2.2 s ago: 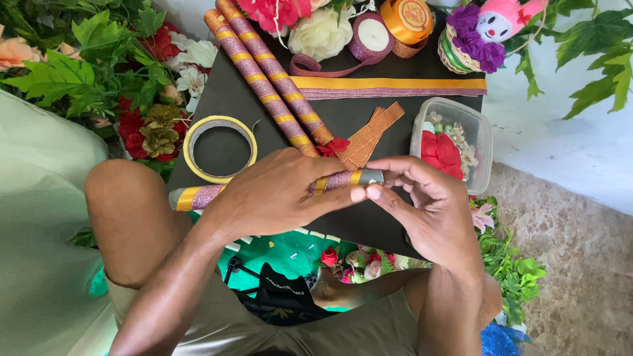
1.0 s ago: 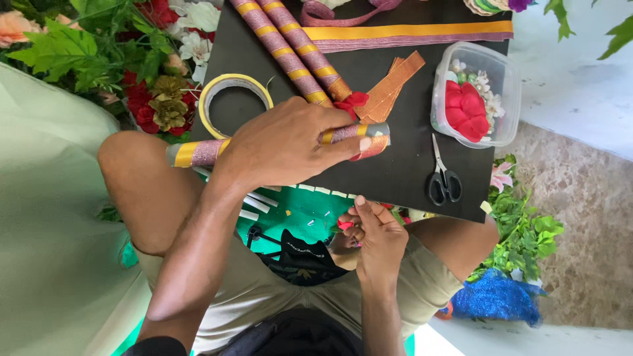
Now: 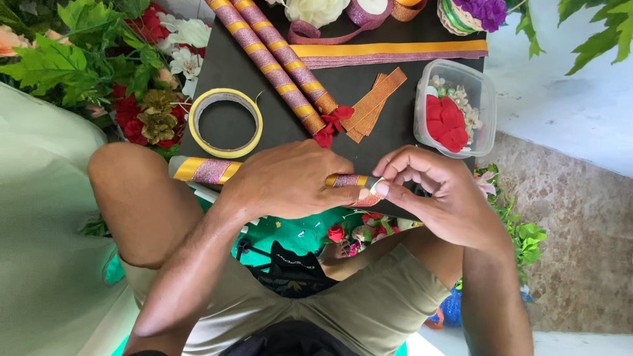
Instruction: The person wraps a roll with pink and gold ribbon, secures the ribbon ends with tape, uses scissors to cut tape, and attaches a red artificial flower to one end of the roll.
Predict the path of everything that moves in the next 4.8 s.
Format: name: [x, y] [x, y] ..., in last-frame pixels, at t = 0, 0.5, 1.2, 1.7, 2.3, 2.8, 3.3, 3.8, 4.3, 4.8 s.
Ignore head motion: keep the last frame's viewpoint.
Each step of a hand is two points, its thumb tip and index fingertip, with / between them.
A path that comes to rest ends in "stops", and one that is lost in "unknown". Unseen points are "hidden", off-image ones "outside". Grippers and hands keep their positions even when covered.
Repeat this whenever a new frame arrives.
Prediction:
pink and gold ribbon-wrapped roll: [277, 177] [278, 178] [276, 173] [278, 172] [292, 167] [330, 160] [332, 163] [336, 169] stops
orange glitter ribbon strip: [367, 200] [364, 202] [361, 198] [360, 194] [374, 179] [394, 129] [388, 114] [391, 120] [387, 127] [389, 122]
small piece of masking tape: [377, 185] [376, 188] [372, 181] [373, 177] [382, 161] [381, 110] hidden hidden hidden hidden
left hand: [366, 189]/[325, 199] [367, 188]/[318, 199] [354, 181]/[321, 195] [360, 179]/[327, 191] [371, 166]/[337, 180] [377, 118]/[369, 147] [373, 97]/[369, 151] [378, 110]/[366, 159] [382, 109]/[373, 165] [376, 107]/[364, 163]
right hand: [380, 190]/[383, 187] [378, 194]/[379, 190] [376, 185]/[373, 183] [377, 193]/[368, 171] [387, 166]/[379, 149] [394, 137]/[390, 143] [385, 121]/[386, 130] [388, 125]/[394, 134] [383, 132]/[377, 115] [385, 130]/[388, 142]

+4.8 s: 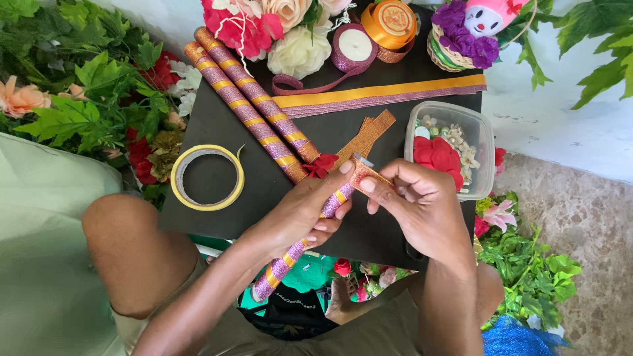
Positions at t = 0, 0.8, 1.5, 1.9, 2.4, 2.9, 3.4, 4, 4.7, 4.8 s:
pink and gold ribbon-wrapped roll: [311, 227] [312, 234] [324, 227] [319, 229] [318, 231] [318, 235] [323, 231] [314, 232] [312, 237] [312, 239]
left hand: [350, 164]/[342, 218] [347, 156]/[337, 215] [356, 165]/[360, 217] [353, 167]/[355, 214] [348, 162]/[353, 214] [348, 165]/[349, 216] [351, 163]/[360, 213] [345, 159]/[350, 211] [341, 155]/[344, 213] [341, 156]/[341, 212]
right hand: [360, 186]/[365, 197] [360, 179]/[365, 190] [366, 186]/[365, 185] [364, 180]/[369, 192] [367, 182]/[369, 194] [365, 183]/[370, 190] [367, 184]/[363, 175] [366, 180]/[370, 192] [363, 182]/[366, 183] [361, 179]/[360, 175]

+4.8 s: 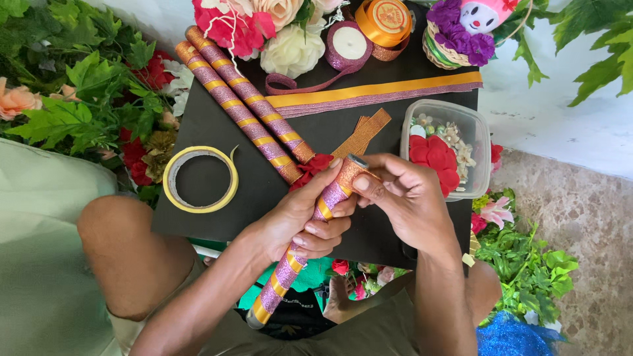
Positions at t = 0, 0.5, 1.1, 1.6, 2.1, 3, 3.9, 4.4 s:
left hand: [335, 157]/[335, 213] [343, 160]/[346, 218] [339, 158]/[342, 210] [339, 157]/[343, 211] [343, 161]/[347, 218] [335, 155]/[339, 209] [336, 156]/[336, 216] [349, 167]/[346, 218]
right hand: [355, 180]/[354, 176] [347, 184]/[347, 188] [360, 179]/[362, 189] [356, 179]/[360, 191] [362, 184]/[356, 181] [355, 180]/[358, 194] [349, 184]/[345, 168] [345, 185]/[347, 187]

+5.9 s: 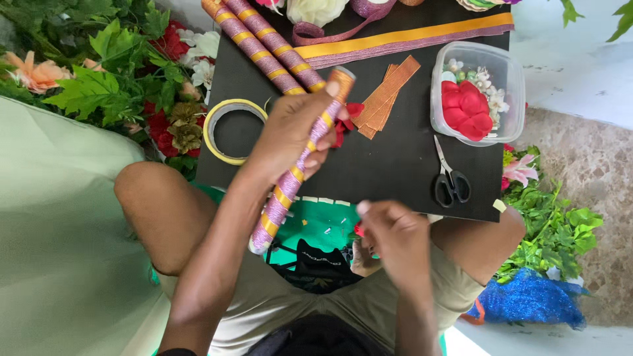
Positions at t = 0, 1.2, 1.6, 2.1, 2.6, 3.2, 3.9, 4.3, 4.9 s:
pink and gold ribbon-wrapped roll: [302, 160] [333, 181] [333, 180] [335, 181] [337, 185] [329, 191] [316, 105] [353, 224] [319, 177]
orange glitter ribbon strip: [339, 86] [380, 114] [379, 114] [384, 116] [388, 122] [387, 127] [251, 49] [282, 282] [284, 251]
small piece of masking tape: [359, 208] [392, 129] [382, 121] [384, 124] hidden hidden hidden hidden hidden
left hand: [337, 85]/[346, 117] [380, 116]/[376, 144] [380, 118]/[377, 143] [384, 120]/[379, 148] [391, 125]/[379, 159] [378, 119]/[383, 159] [225, 63]/[266, 30] [385, 121]/[414, 186] [346, 87]/[364, 126]
right hand: [362, 207]/[362, 217] [402, 131]/[399, 138] [388, 122]/[387, 131] [387, 123]/[388, 133] [390, 129]/[391, 136] [395, 134]/[382, 134] [396, 168]/[391, 155] [429, 161]/[417, 167] [400, 67]/[409, 87]

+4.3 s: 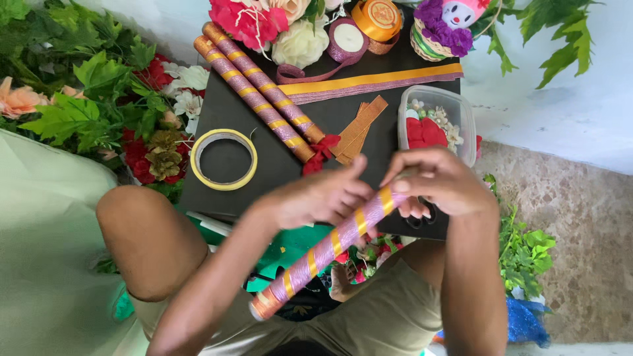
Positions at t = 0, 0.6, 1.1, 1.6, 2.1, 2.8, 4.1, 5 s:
pink and gold ribbon-wrapped roll: [333, 244] [301, 201] [304, 205] [301, 202] [308, 208] [311, 195] [304, 181] [296, 185]
orange glitter ribbon strip: [265, 304] [267, 272] [268, 273] [267, 271] [269, 273] [265, 248] hidden hidden
orange glitter ribbon strip: [362, 126] [361, 122] [362, 122] [372, 101] [401, 162] [365, 168] [361, 169] [360, 174]
left hand: [360, 151]/[387, 209] [325, 121]/[341, 155] [328, 126]/[343, 159] [328, 124]/[340, 159] [339, 131]/[351, 169] [344, 138]/[352, 170] [354, 138]/[360, 159] [358, 151]/[350, 170]
right hand: [398, 185]/[389, 191] [371, 104]/[379, 121] [377, 110]/[385, 111] [395, 81]/[388, 88] [418, 139]/[428, 134] [369, 164]/[365, 155] [364, 160]/[371, 157] [361, 164]/[369, 164]

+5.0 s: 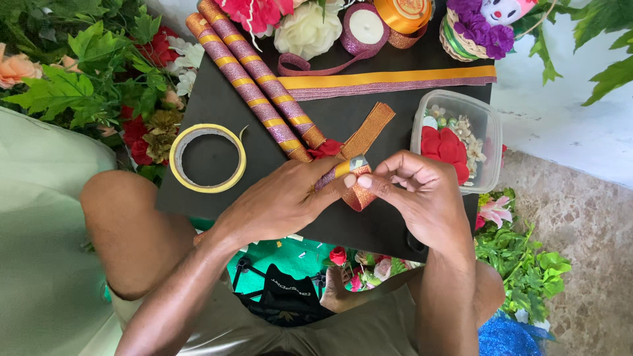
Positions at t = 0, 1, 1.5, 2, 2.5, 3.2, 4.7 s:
pink and gold ribbon-wrapped roll: [282, 203] [262, 215] [258, 216] [246, 207] [245, 210] [255, 220] [252, 218]
orange glitter ribbon strip: hidden [171, 241] [166, 232] [155, 231] [155, 233] [164, 233] [168, 232]
orange glitter ribbon strip: [358, 195] [346, 207] [344, 218] [334, 208] [333, 213] [340, 224] [339, 222]
small piece of masking tape: hidden hidden hidden [301, 234] [298, 233] [355, 216] [343, 209]
left hand: [356, 173]/[348, 188] [346, 191]/[329, 214] [346, 216]/[321, 223] [325, 197]/[306, 208] [326, 203]/[298, 217] [340, 222]/[316, 230] [340, 218]/[318, 226]
right hand: [362, 182]/[371, 182] [350, 210]/[347, 181] [346, 221]/[349, 187] [303, 243]/[303, 240] [301, 240]/[300, 242] [361, 224]/[362, 218] [349, 220]/[336, 202]

